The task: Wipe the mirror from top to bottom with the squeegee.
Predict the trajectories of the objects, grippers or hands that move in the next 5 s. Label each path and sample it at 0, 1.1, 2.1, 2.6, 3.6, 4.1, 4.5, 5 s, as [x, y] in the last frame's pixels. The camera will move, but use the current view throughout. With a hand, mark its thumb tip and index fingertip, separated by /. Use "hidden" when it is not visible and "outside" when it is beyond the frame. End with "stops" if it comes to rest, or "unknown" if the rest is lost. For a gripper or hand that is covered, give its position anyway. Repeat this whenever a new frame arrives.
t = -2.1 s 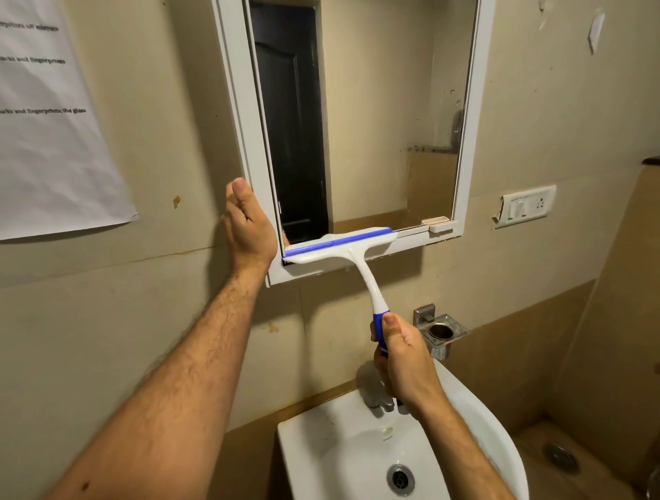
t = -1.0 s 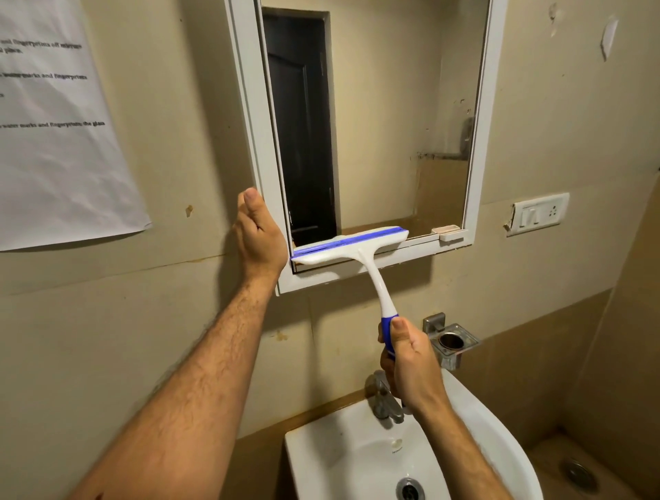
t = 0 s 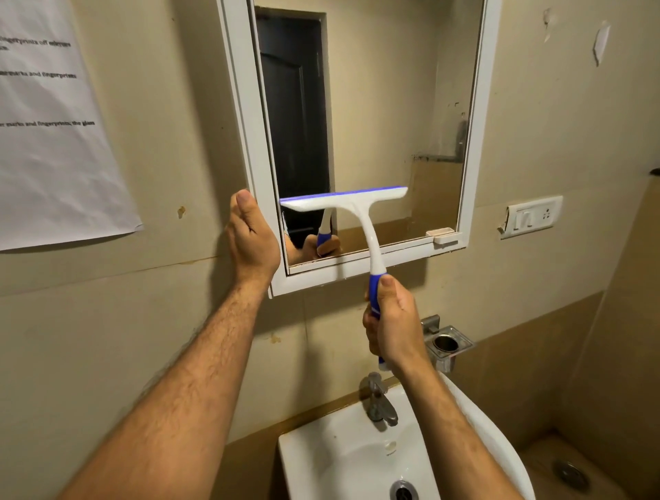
white and blue squeegee: [367, 225] [373, 222] [367, 191] outside outside [391, 30] [410, 56] [413, 65]
white-framed mirror cabinet door: [368, 116] [366, 95] [367, 79] [364, 89] [365, 93] [364, 94] [361, 93] [358, 84]
left hand: [239, 198]/[241, 190] [235, 186]/[236, 181] [230, 87]/[249, 120] [233, 88]/[250, 113] [232, 87]/[250, 112] [233, 88]/[249, 116] stops
right hand: [385, 272]/[366, 297] [393, 272]/[374, 298] [385, 241]/[368, 268] outside/[350, 29] [399, 4]/[372, 44] [406, 83]/[378, 113] [423, 106]/[393, 137] [425, 114]/[397, 144]

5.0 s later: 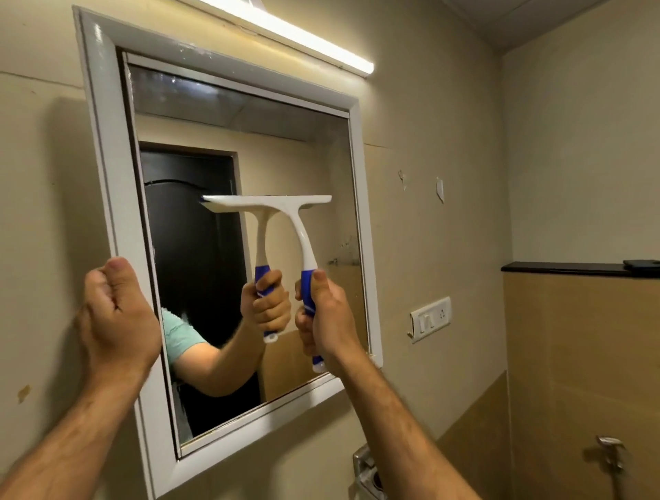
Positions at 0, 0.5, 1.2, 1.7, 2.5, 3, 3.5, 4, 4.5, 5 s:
white and blue squeegee: [300, 229] [297, 236] [308, 289] [316, 299] [324, 341] [321, 307] [330, 378] [332, 410] [326, 388] [305, 393]
white-framed mirror cabinet door: [253, 242] [258, 241] [257, 236] [258, 236] [258, 239] [256, 244] [244, 263] [241, 277] [240, 278] [244, 282]
left hand: [108, 259]/[128, 282] [107, 264]/[129, 282] [110, 282]/[131, 308] [113, 289]/[132, 313] [122, 335]/[140, 348] [123, 337]/[139, 347] [120, 334]/[137, 343] [123, 341]/[136, 357] [124, 357]/[143, 383] [106, 368]/[149, 362]
right hand: [317, 268]/[294, 294] [318, 274]/[295, 301] [328, 333]/[306, 357] [334, 346]/[317, 369] [341, 391]/[324, 416] [342, 353]/[324, 376] [352, 423]/[334, 457] [352, 462]/[336, 493] [352, 436]/[331, 479] [329, 443]/[309, 485]

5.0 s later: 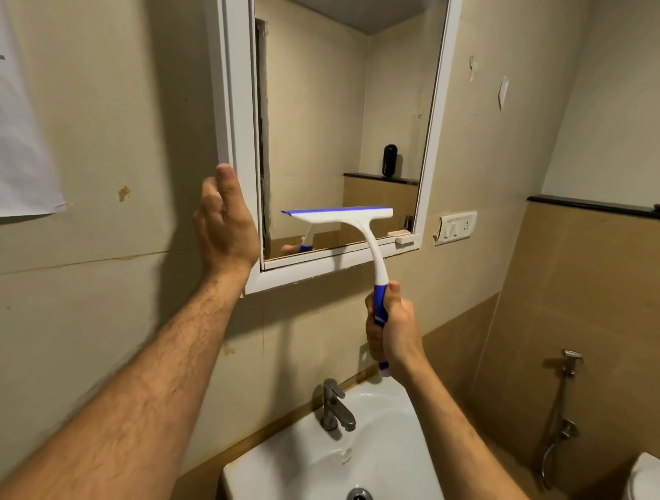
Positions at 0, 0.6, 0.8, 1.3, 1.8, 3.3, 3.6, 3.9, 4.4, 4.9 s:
white and blue squeegee: [371, 240] [348, 250] [345, 274] [349, 223] [356, 231] [399, 227] [421, 164] [412, 210] stops
white-framed mirror cabinet door: [344, 111] [346, 112] [346, 114] [344, 109] [352, 103] [354, 83] stops
left hand: [216, 169]/[241, 182] [214, 172]/[240, 179] [211, 171]/[238, 180] [218, 171]/[229, 179] [217, 167]/[227, 172] [214, 98]/[220, 120] [214, 98]/[215, 116] [214, 101]/[214, 116] [214, 102]/[214, 119] [213, 104]/[209, 116]
right hand: [390, 280]/[367, 309] [368, 296]/[345, 323] [368, 319]/[347, 345] [371, 269]/[348, 294] [377, 274]/[355, 301] [419, 264]/[397, 286] [438, 201]/[414, 227] [432, 246]/[405, 270] stops

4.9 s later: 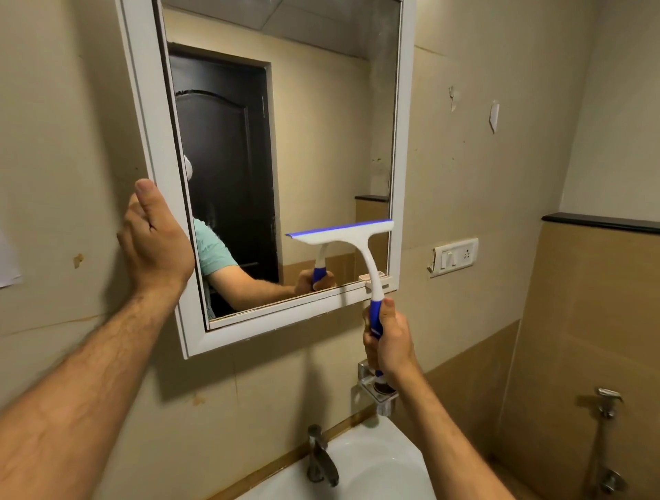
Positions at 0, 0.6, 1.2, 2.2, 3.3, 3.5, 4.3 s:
white and blue squeegee: [368, 257] [373, 271] [382, 33] [377, 129] [368, 81] [375, 137] [375, 156]
white-framed mirror cabinet door: [289, 144] [290, 141] [287, 142] [281, 147] [278, 156] [277, 158] [284, 165]
left hand: [133, 184]/[146, 187] [136, 183]/[144, 187] [117, 51]/[132, 89] [130, 55]/[145, 101] [125, 55]/[151, 108] [125, 55]/[151, 108] [135, 61]/[150, 97]
right hand: [386, 296]/[365, 321] [391, 308]/[370, 335] [404, 71]/[374, 115] [395, 165]/[367, 202] [391, 116]/[363, 154] [394, 169]/[367, 204] [390, 191]/[362, 222]

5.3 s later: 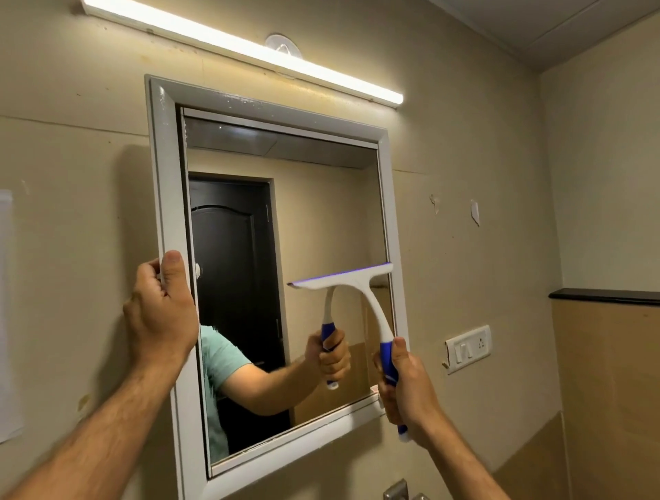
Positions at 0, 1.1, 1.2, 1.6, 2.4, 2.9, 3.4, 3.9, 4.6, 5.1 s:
white and blue squeegee: [373, 299] [372, 318] [376, 344] [373, 326] [383, 389] [383, 388] [383, 372] [386, 387] [381, 407] [359, 391]
white-framed mirror cabinet door: [291, 280] [293, 266] [292, 266] [292, 262] [293, 262] [293, 264] [294, 264] [292, 263] [292, 266] [292, 272]
left hand: [164, 254]/[173, 271] [164, 277]/[174, 303] [164, 282]/[174, 306] [166, 311]/[178, 333] [164, 314]/[176, 336] stops
right hand: [397, 338]/[375, 371] [397, 358]/[379, 393] [401, 387]/[382, 421] [401, 366]/[383, 399] [410, 434]/[392, 471] [410, 435]/[392, 474] [409, 414]/[393, 451] [413, 427]/[399, 466] [407, 446]/[392, 493] [384, 436]/[364, 479]

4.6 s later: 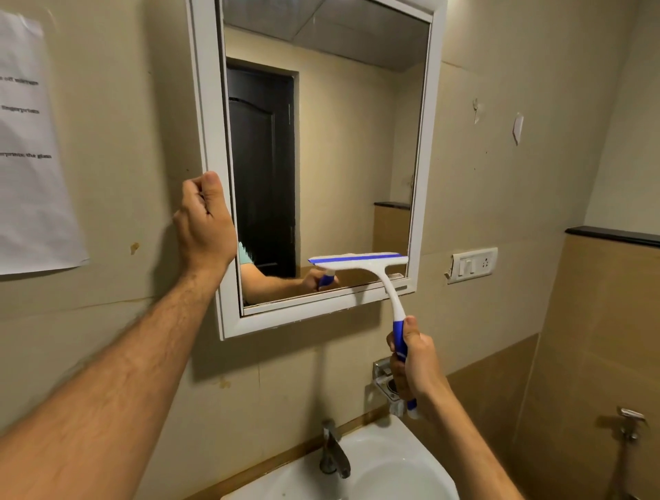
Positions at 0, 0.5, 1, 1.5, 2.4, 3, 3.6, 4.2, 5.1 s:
white and blue squeegee: [389, 286] [373, 269] [344, 260] [327, 253] outside [326, 19] [319, 169] [330, 277] [315, 266]
white-framed mirror cabinet door: [326, 142] [326, 148] [323, 143] [323, 144] [313, 156] [318, 157] [322, 153] [326, 146] [327, 143]
left hand: [205, 175]/[215, 195] [206, 177]/[214, 195] [204, 175]/[215, 193] [206, 173]/[216, 193] [194, 96]/[209, 119] [195, 97]/[209, 119] [195, 101]/[209, 131] [194, 106]/[209, 137] [197, 160]/[216, 179]
right hand: [407, 316]/[387, 347] [389, 305]/[367, 334] [360, 299]/[341, 328] [341, 294]/[322, 321] [332, 50]/[301, 95] [343, 69]/[311, 110] [335, 212]/[309, 240] [345, 307]/[318, 339] [330, 310]/[311, 340]

